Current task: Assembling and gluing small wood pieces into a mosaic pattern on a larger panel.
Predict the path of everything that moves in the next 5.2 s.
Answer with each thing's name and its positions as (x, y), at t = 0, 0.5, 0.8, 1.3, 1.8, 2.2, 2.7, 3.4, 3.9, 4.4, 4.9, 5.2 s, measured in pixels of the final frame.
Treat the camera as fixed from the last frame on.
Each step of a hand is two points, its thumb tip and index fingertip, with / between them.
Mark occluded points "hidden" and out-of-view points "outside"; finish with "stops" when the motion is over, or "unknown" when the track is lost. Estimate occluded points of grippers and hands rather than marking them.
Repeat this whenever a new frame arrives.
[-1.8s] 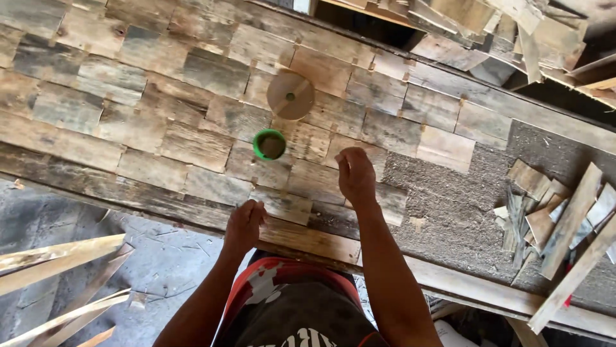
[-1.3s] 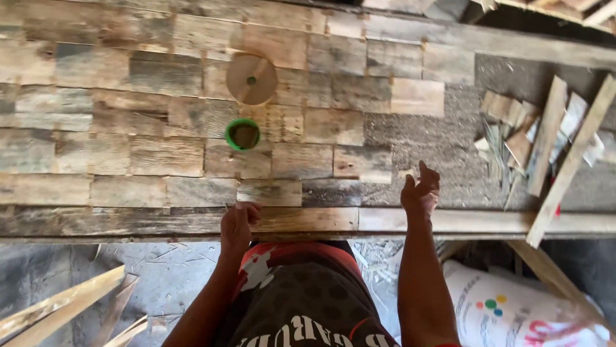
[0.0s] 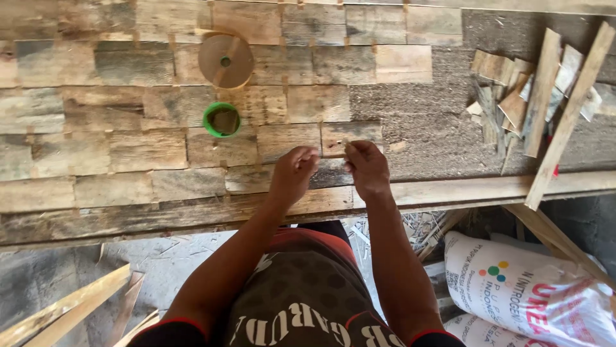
short strip of brown paper tape: (345, 145) (275, 142) (251, 141) (222, 132) (219, 136) (224, 136) (223, 133) (236, 134) (226, 126) (223, 125) (228, 131) (229, 126)
left hand: (315, 160)/(315, 153) (272, 140)/(271, 135) (249, 143)/(241, 129) (210, 139)/(194, 131) (207, 129)/(205, 128) (216, 130)/(205, 127) (210, 129)/(201, 123) (228, 127)/(197, 134) (222, 126)/(193, 112) (216, 130)/(194, 122) (221, 133)/(198, 125) (224, 131)/(200, 126)
right hand: (350, 148)/(351, 145) (284, 143)/(279, 132) (258, 140)/(256, 138) (229, 128)/(230, 123) (225, 140)/(219, 137) (227, 141)/(218, 127) (228, 130)/(236, 121) (238, 131)/(249, 122) (234, 121)/(238, 106) (233, 109)/(233, 92) (232, 120)/(241, 115) (241, 111)/(243, 112)

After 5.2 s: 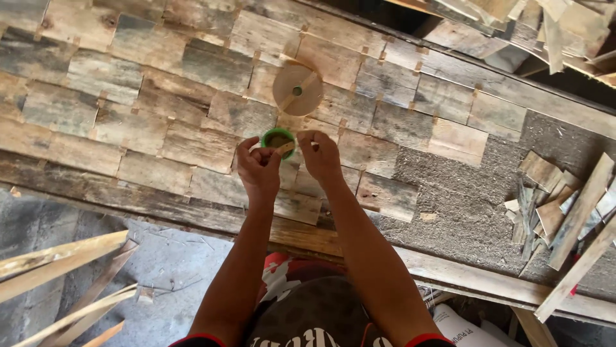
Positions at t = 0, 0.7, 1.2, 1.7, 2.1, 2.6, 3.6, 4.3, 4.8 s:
short strip of brown paper tape: (286, 147) (432, 135) (491, 122) (483, 115) (478, 114) (476, 114) (475, 115) (477, 119) (478, 121)
left hand: (280, 151)/(259, 139) (399, 140)/(387, 127) (462, 153)/(466, 137) (455, 141)/(465, 127) (458, 140)/(471, 127) (459, 142)/(468, 125) (468, 149)/(472, 122) (454, 196)/(452, 171) (334, 281)/(323, 279)
right hand: (301, 136)/(301, 136) (439, 134)/(439, 134) (491, 120)/(489, 121) (484, 111)/(482, 113) (481, 109)/(478, 111) (475, 111)/(478, 110) (468, 113)/(482, 108) (515, 89)/(488, 99) (534, 109)/(524, 109)

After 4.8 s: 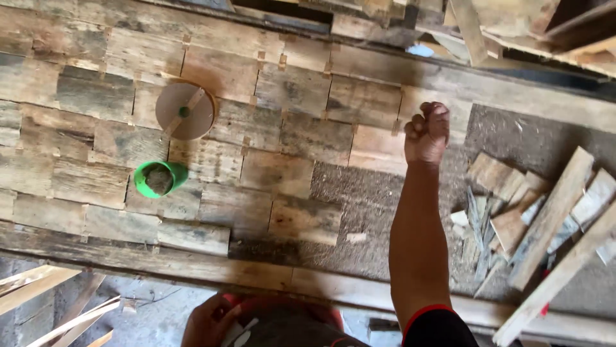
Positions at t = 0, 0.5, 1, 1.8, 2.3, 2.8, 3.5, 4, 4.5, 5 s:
left hand: (238, 311)/(230, 307) (195, 285)/(184, 279) (187, 293)/(186, 288) (211, 304)/(214, 284) (247, 308)/(250, 285) (309, 277)/(308, 260) (216, 257)/(217, 252) (198, 282)/(199, 271) (275, 276)/(275, 249) (281, 268)/(284, 244)
right hand: (447, 109)/(432, 111) (385, 238)/(381, 233) (354, 258)/(352, 240) (356, 239)/(357, 240) (366, 243)/(362, 243) (353, 253)/(350, 248) (371, 235)/(371, 227) (366, 233)/(364, 230) (335, 239)/(348, 227) (314, 240)/(339, 224)

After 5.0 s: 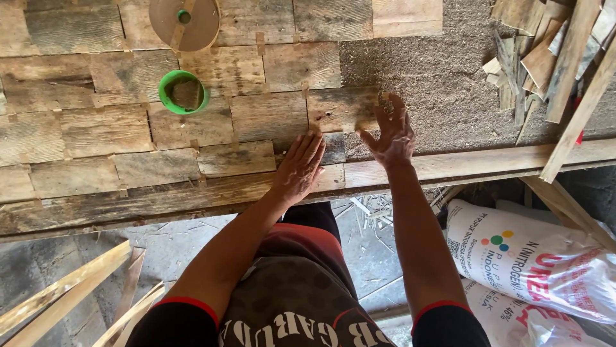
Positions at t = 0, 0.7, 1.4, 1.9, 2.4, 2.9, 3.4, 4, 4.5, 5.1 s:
left hand: (325, 169)/(324, 139) (325, 167)/(325, 140) (323, 173)/(323, 147) (322, 171)/(325, 148) (320, 167)/(324, 150) (262, 165)/(254, 144) stops
right hand: (353, 129)/(373, 107) (409, 109)/(411, 104) (346, 133)/(359, 113) (345, 133)/(359, 113) (378, 134)/(379, 130) (322, 155)/(328, 152) (287, 158)/(283, 155) (358, 115)/(356, 117) (354, 109)/(350, 110) (354, 105)/(352, 110)

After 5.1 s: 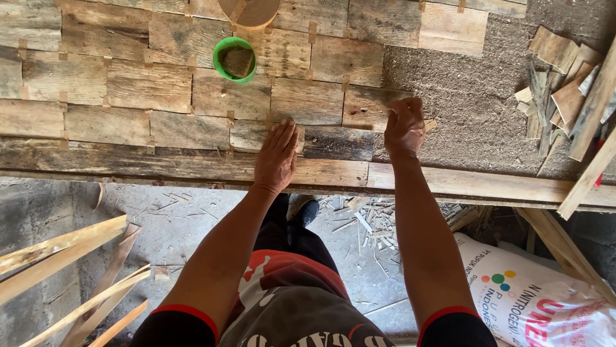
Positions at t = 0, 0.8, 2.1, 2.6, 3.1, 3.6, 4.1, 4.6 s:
left hand: (294, 148)/(296, 127) (294, 147)/(296, 125) (304, 149)/(302, 131) stops
right hand: (394, 105)/(391, 110) (379, 122)/(379, 121) (376, 141)/(380, 135) (369, 145)/(370, 130) (372, 144)/(370, 130) (372, 145)/(372, 128) (336, 180)/(368, 155) (314, 188)/(325, 157)

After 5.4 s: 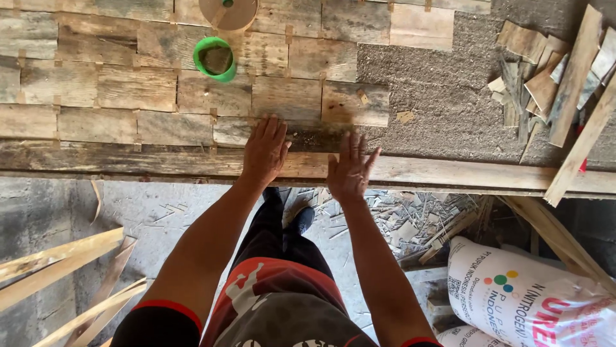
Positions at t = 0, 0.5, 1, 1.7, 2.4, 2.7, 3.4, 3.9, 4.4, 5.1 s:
dark weathered wood tile: (318, 136) (318, 136) (318, 136) (318, 136) (318, 136) (318, 136) (318, 136) (318, 136) (316, 127) (401, 104)
red utility knife: (583, 164) (583, 164) (583, 164) (583, 164) (583, 164) (583, 164) (583, 164) (583, 164) (559, 126) (572, 132)
left hand: (289, 143)/(283, 122) (321, 145)/(331, 127) (332, 150)/(336, 126) (332, 152)/(337, 130) (275, 146)/(268, 122) (275, 146)/(269, 123) (286, 135)/(291, 117) (303, 123)/(315, 107) (314, 116)/(314, 113) (392, 108)/(390, 99)
right hand: (326, 158)/(342, 133) (331, 158)/(348, 135) (364, 151)/(369, 129) (365, 148)/(371, 129) (332, 170)/(332, 144) (341, 164)/(343, 140) (425, 141)/(436, 128) (505, 142)/(526, 132) (522, 168)/(550, 136) (543, 146)/(560, 145)

